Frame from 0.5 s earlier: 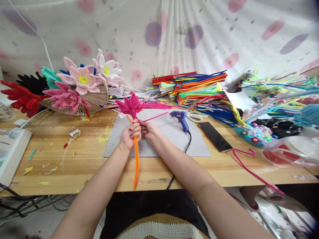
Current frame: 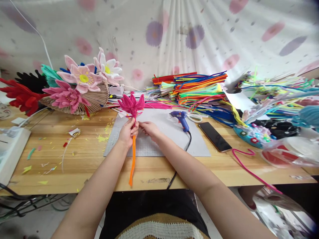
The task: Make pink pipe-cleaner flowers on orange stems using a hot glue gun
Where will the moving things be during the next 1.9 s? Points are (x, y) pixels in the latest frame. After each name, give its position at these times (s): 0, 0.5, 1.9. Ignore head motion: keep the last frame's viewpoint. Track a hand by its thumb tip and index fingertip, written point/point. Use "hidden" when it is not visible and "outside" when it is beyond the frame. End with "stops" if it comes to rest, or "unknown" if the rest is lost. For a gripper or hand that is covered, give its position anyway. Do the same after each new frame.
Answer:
pink pipe cleaner: (131, 120) (101, 123) (145, 123)
right hand: (138, 121)/(139, 126) (125, 118)/(122, 118) (135, 122)/(137, 127)

